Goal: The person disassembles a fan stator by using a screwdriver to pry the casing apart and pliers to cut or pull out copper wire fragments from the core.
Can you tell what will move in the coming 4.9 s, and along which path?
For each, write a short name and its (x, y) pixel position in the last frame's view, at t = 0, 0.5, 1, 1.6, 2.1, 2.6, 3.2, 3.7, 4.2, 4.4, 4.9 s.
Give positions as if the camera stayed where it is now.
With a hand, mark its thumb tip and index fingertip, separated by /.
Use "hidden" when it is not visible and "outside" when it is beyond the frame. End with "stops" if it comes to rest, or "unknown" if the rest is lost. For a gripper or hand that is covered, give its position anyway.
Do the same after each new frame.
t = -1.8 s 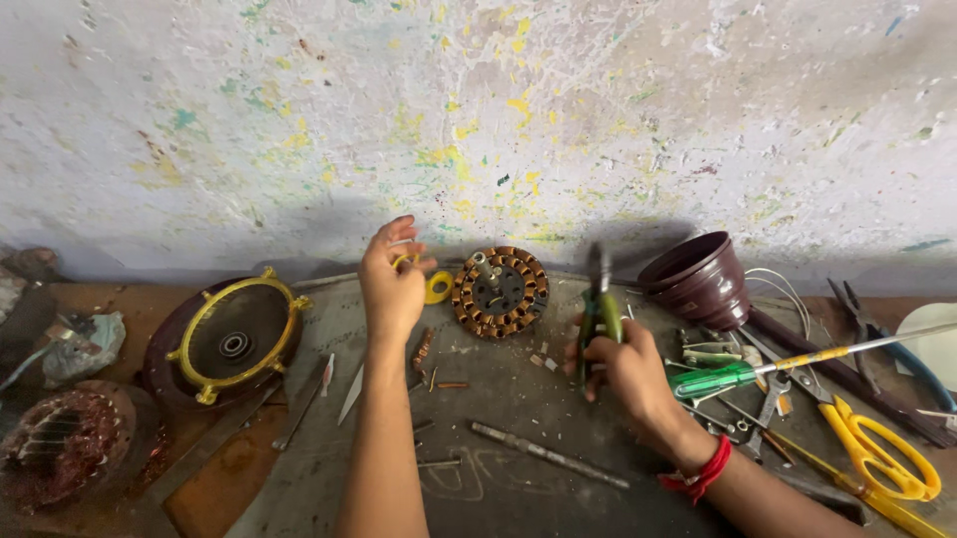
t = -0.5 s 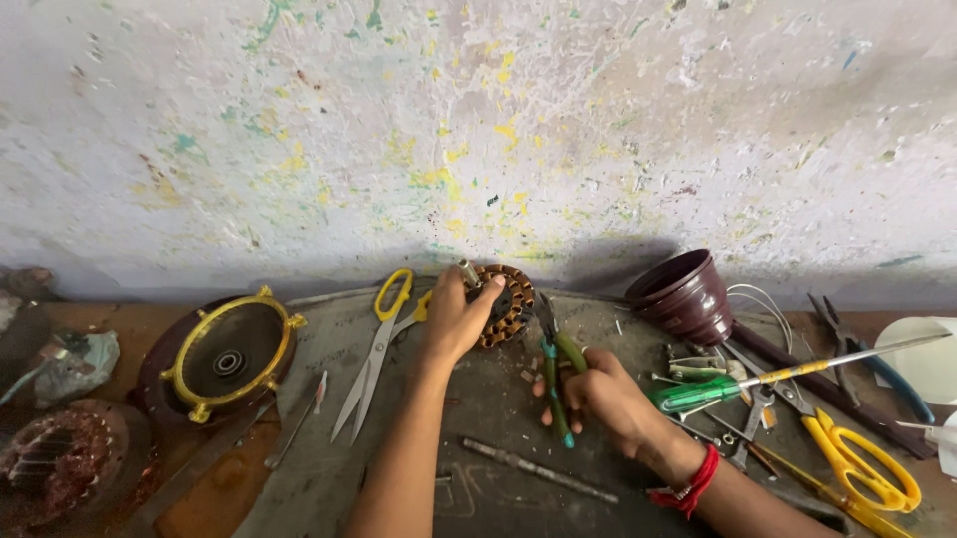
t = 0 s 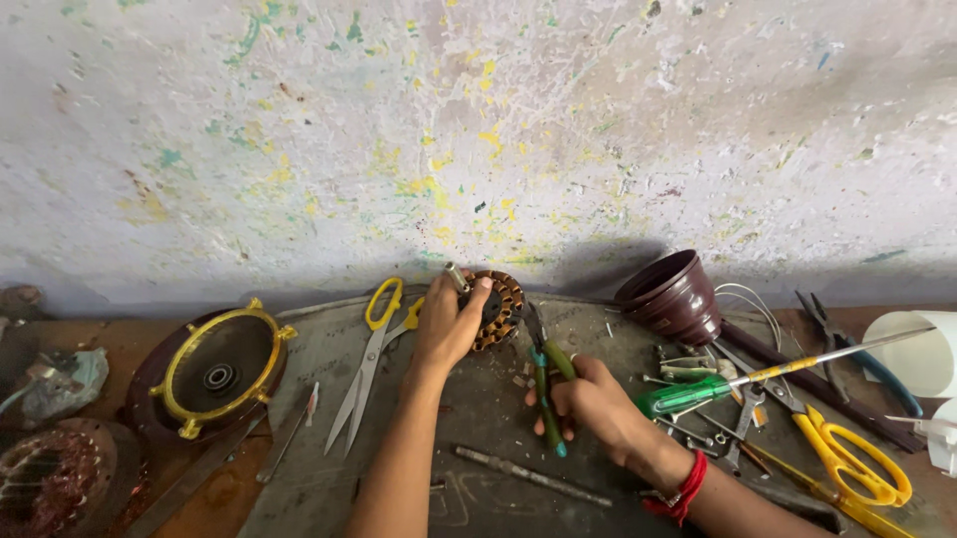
round fan stator with copper windings and shaft: (484, 311) (484, 308) (485, 314) (480, 311) (478, 314) (478, 310) (477, 306) (478, 306) (463, 309) stops
green-handled cutting pliers: (546, 363) (543, 366) (555, 385) (560, 387) (555, 389) (547, 391) (547, 390) (549, 388) (539, 396) (537, 397) (530, 401)
left hand: (485, 280)/(466, 273) (483, 278)/(464, 273) (493, 283)/(458, 273) (481, 288)/(454, 265) (480, 286)/(452, 266) (473, 294)/(455, 258) (469, 291)/(450, 254) (463, 292)/(444, 257) (448, 296)/(431, 261) stops
right hand: (558, 399)/(539, 384) (560, 405)/(541, 389) (598, 415)/(551, 385) (601, 411)/(557, 397) (593, 415)/(556, 401) (581, 421)/(546, 402) (567, 429)/(539, 406) (553, 397)/(552, 384) (570, 433)/(532, 411) (569, 430)/(538, 401) (539, 445)/(523, 421)

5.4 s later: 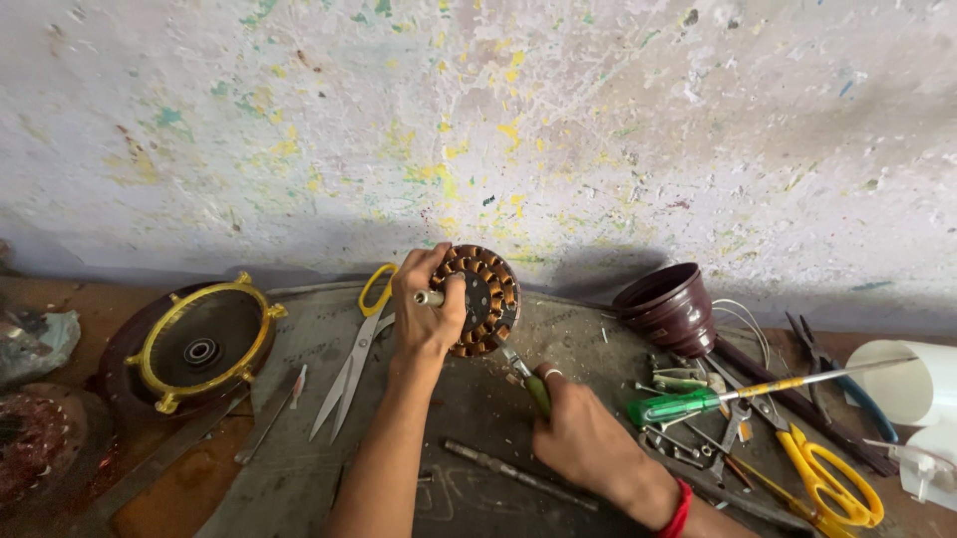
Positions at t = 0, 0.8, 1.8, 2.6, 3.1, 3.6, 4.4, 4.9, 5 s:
green-handled cutting pliers: (535, 392) (536, 403) (562, 375) (551, 368) (513, 396) (518, 395) (544, 390) (541, 393) (537, 398)
left hand: (446, 279)/(440, 252) (463, 281)/(455, 253) (460, 282)/(458, 299) (429, 271)/(431, 259) (430, 270)/(427, 252) (445, 275)/(441, 251) (464, 284)/(466, 223) (465, 270)/(458, 240) (455, 261)/(445, 230)
right hand: (543, 413)/(536, 383) (548, 423)/(519, 405) (556, 404)/(538, 379) (561, 409)/(524, 380) (560, 449)/(485, 410) (552, 432)/(487, 401) (532, 420)/(532, 407) (538, 421)/(536, 397) (539, 429)/(530, 406)

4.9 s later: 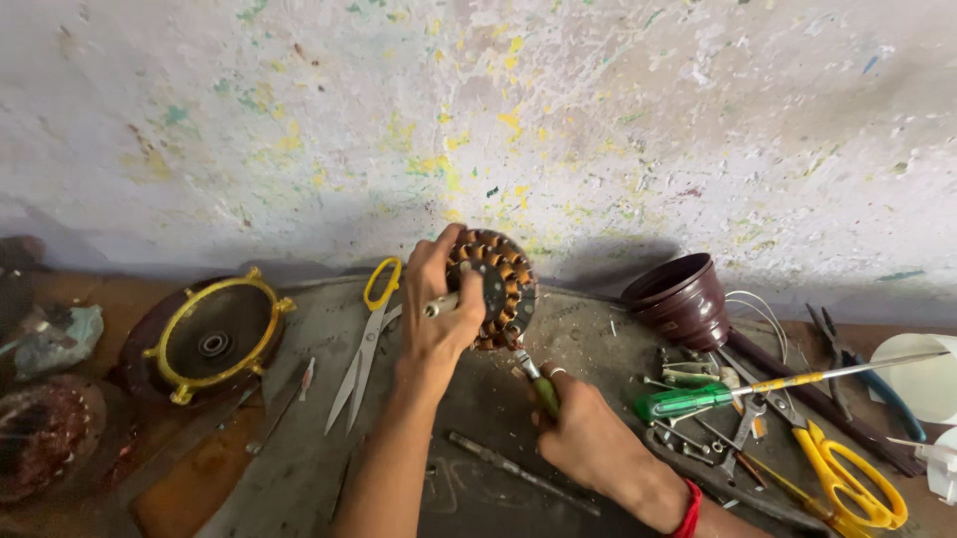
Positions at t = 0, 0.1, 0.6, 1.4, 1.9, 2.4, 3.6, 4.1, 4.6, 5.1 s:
round fan stator with copper windings and shaft: (487, 287) (482, 295) (443, 287) (461, 291) (486, 283) (488, 289) (442, 297) (443, 301) (448, 291) (454, 310)
green-handled cutting pliers: (544, 392) (540, 396) (527, 391) (529, 392) (530, 393) (529, 392) (516, 391) (520, 405) (525, 400) (570, 358)
small bundle of copper wire: hidden hidden (484, 350) (493, 356) (497, 356) (496, 354) (475, 358) (476, 367) (477, 365) (543, 307)
left hand: (465, 271)/(459, 240) (453, 261)/(445, 232) (421, 282)/(413, 231) (453, 284)/(438, 226) (453, 281)/(460, 216) (455, 274)/(446, 223) (427, 284)/(421, 244) (432, 292)/(428, 245) (450, 274)/(426, 236) (457, 279)/(433, 265)
right hand: (542, 420)/(540, 395) (542, 428)/(533, 405) (559, 434)/(534, 420) (519, 428)/(522, 417) (522, 423)/(523, 410) (526, 420)/(525, 381) (566, 446)/(508, 389) (540, 465)/(510, 430) (531, 414)/(528, 374) (568, 391)/(567, 345)

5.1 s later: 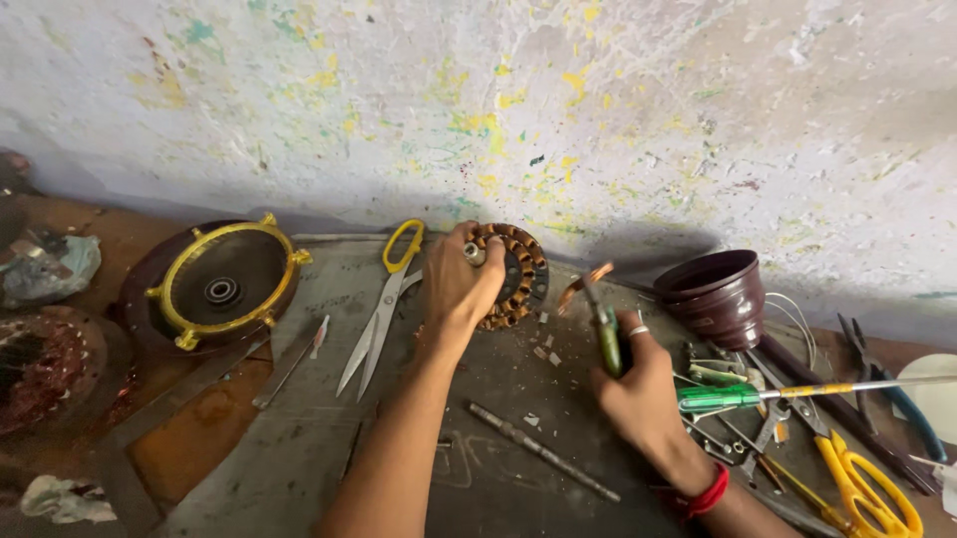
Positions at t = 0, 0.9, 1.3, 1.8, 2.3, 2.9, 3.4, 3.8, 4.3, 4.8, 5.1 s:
round fan stator with copper windings and shaft: (501, 275) (552, 277) (552, 277) (552, 277) (552, 277) (552, 277) (552, 277) (552, 277) (552, 277) (559, 278) (567, 287)
green-handled cutting pliers: (607, 338) (625, 318) (618, 319) (614, 320) (632, 315) (639, 307) (639, 306) (624, 318) (631, 315) (621, 318) (620, 320)
small bundle of copper wire: (585, 281) (613, 261) (604, 263) (598, 263) (630, 259) (403, 199) (416, 325) (417, 316) hidden hidden hidden
left hand: (495, 242)/(467, 224) (375, 186)/(494, 155) (412, 190)/(444, 208) (562, 257)/(583, 237) (626, 290)/(624, 275) (416, 212)/(411, 210) (433, 308)/(412, 303) (432, 268)/(415, 264) (517, 244)/(481, 215) (527, 240)/(499, 235) (546, 269)/(507, 225)
right hand: (603, 371)/(606, 324) (600, 357)/(608, 313) (597, 360)/(604, 313) (593, 360)/(602, 314) (620, 349)/(624, 333) (622, 349)/(613, 296) (621, 348)/(613, 298) (611, 353)/(606, 320) (619, 350)/(608, 310) (610, 351)/(601, 319) (609, 352)/(598, 325)

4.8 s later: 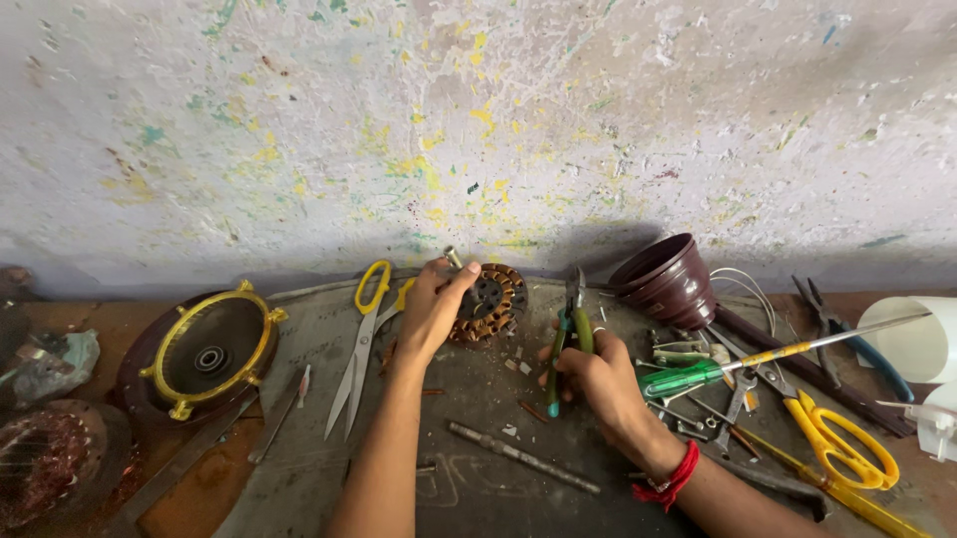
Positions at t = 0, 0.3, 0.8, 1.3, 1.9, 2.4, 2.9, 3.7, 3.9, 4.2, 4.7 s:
round fan stator with copper windings and shaft: (483, 302) (486, 310) (482, 305) (483, 306) (485, 310) (484, 311) (484, 311) (467, 307) (439, 308) stops
green-handled cutting pliers: (573, 327) (572, 330) (570, 332) (569, 333) (569, 333) (568, 334) (570, 335) (552, 332) (529, 364) (517, 393) (512, 392)
left hand: (474, 269)/(456, 267) (493, 294)/(460, 257) (480, 271)/(458, 270) (486, 303)/(454, 269) (478, 317)/(472, 264) (479, 318)/(471, 266) (479, 317)/(474, 265) (476, 273)/(445, 261) (436, 261)/(413, 263) (447, 265)/(423, 265) (446, 266)/(426, 266)
right hand: (565, 360)/(557, 331) (565, 362)/(555, 337) (562, 363)/(553, 338) (561, 365)/(553, 343) (561, 365)/(554, 343) (561, 365)/(553, 341) (561, 366)/(553, 345) (564, 379)/(540, 345) (565, 402)/(513, 366) (558, 429)/(498, 390) (558, 428)/(500, 392)

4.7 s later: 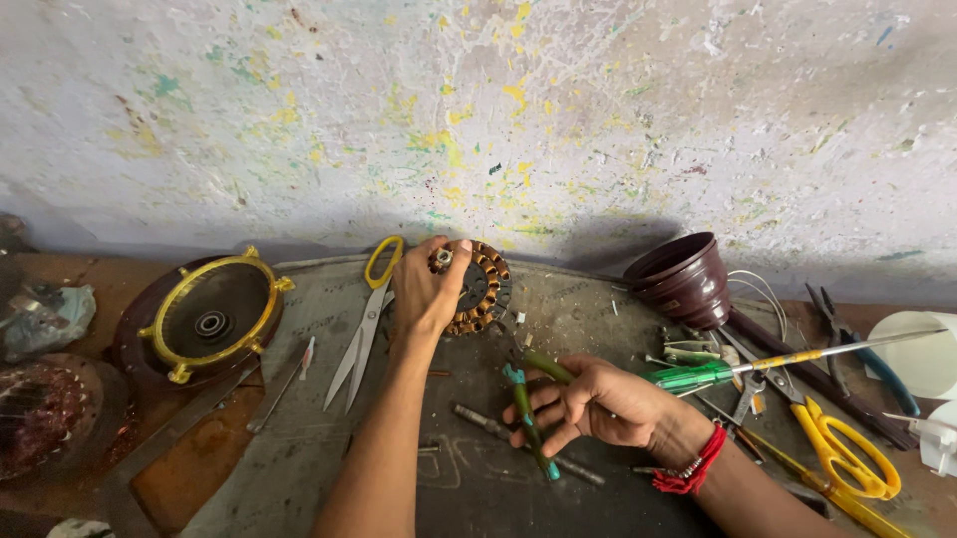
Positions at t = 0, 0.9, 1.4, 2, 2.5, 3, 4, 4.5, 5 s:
round fan stator with copper windings and shaft: (467, 287) (466, 284) (470, 283) (483, 277) (494, 278) (486, 278) (508, 271) stops
green-handled cutting pliers: (528, 377) (529, 373) (532, 374) (547, 375) (565, 359) (548, 373) (568, 354) stops
left hand: (467, 244)/(442, 242) (470, 245)/(441, 231) (479, 256)/(457, 235) (451, 249)/(457, 228) (478, 238)/(459, 235) (460, 248)/(455, 228) (493, 257)/(480, 232) (491, 247)/(470, 232) (474, 260)/(477, 235)
right hand: (574, 416)/(514, 375) (573, 414)/(513, 366) (574, 413)/(514, 373) (551, 413)/(534, 388) (571, 385)/(575, 367) (566, 396)/(537, 376) (574, 379)/(568, 356) (575, 399)/(550, 385) (593, 391)/(539, 373)

